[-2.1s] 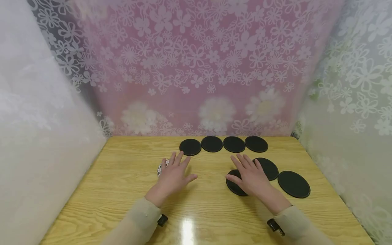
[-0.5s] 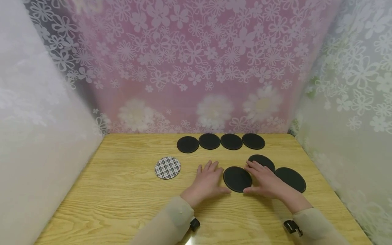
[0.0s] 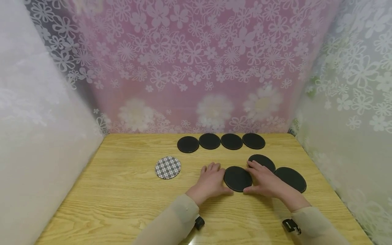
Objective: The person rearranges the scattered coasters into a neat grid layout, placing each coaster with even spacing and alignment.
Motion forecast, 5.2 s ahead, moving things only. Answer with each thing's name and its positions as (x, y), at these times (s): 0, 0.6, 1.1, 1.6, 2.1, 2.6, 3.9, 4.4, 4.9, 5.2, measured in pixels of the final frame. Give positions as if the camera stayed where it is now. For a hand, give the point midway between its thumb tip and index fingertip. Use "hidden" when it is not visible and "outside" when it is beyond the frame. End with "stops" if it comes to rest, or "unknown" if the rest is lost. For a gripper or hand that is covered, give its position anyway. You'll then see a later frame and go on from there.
round black coaster: (238, 179) (237, 179) (234, 177) (223, 176) (209, 173) (205, 173) stops
left hand: (233, 181) (232, 181) (229, 178) (218, 177) (205, 175) (201, 176) (201, 176) (193, 166) (172, 162) (168, 164)
right hand: (247, 180) (247, 181) (244, 180) (233, 179) (220, 175) (216, 175) (215, 175) (213, 169) (197, 167) (188, 168)

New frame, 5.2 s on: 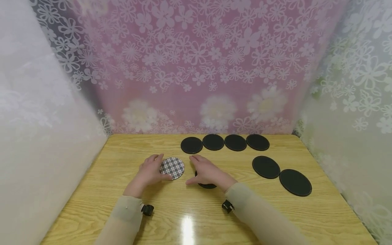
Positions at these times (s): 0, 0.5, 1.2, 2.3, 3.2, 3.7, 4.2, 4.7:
black and white plaid coaster: (172, 168) (172, 168) (171, 168) (181, 171) (185, 174) stops
left hand: (172, 165) (168, 169) (169, 172) (178, 175) (181, 177) (182, 177) (182, 177) (180, 163)
right hand: (192, 169) (184, 171) (183, 169) (192, 173) (196, 174) (196, 174) (197, 175) (202, 159)

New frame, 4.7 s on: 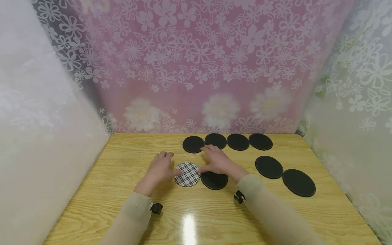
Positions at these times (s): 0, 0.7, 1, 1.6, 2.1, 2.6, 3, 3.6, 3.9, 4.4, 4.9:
round black coaster: (194, 144) (194, 144) (194, 144) (195, 144) (194, 144) (193, 142) (190, 144) (189, 151) stops
left hand: (182, 162) (190, 146) (192, 146) (193, 147) (192, 148) (191, 146) (188, 147) (187, 152) stops
right hand: (204, 159) (206, 145) (205, 144) (204, 145) (204, 146) (203, 144) (201, 146) (201, 151) stops

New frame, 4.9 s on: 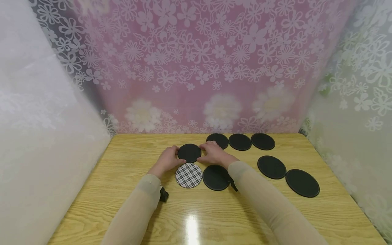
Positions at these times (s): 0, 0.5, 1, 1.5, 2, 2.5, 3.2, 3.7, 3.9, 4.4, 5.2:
right hand: (202, 153) (202, 153) (202, 153) (202, 154) (202, 155) (201, 155) (212, 146) (223, 141) (224, 141) (228, 142) (227, 144)

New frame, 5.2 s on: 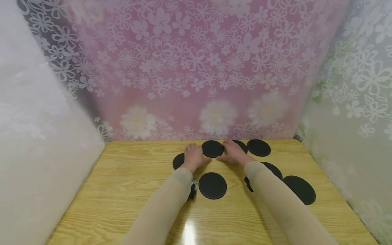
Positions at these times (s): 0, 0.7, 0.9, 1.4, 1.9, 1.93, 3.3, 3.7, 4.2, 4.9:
round black coaster: (213, 148) (213, 151) (212, 151) (212, 151) (212, 149) (212, 149) (209, 158) (209, 160) stops
left hand: (211, 153) (209, 155) (210, 155) (209, 155) (209, 152) (209, 152) (207, 161) stops
right hand: (223, 150) (223, 153) (223, 153) (224, 155) (223, 152) (223, 152) (221, 162) stops

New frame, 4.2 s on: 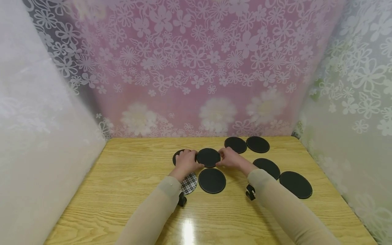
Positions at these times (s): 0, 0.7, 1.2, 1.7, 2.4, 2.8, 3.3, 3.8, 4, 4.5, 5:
left hand: (205, 159) (205, 159) (207, 159) (213, 157) (226, 162) (233, 165) (245, 170) (255, 171) stops
right hand: (221, 158) (221, 159) (222, 158) (231, 158) (254, 167) (268, 170) (278, 173) (280, 174) (279, 173) (279, 173) (276, 174)

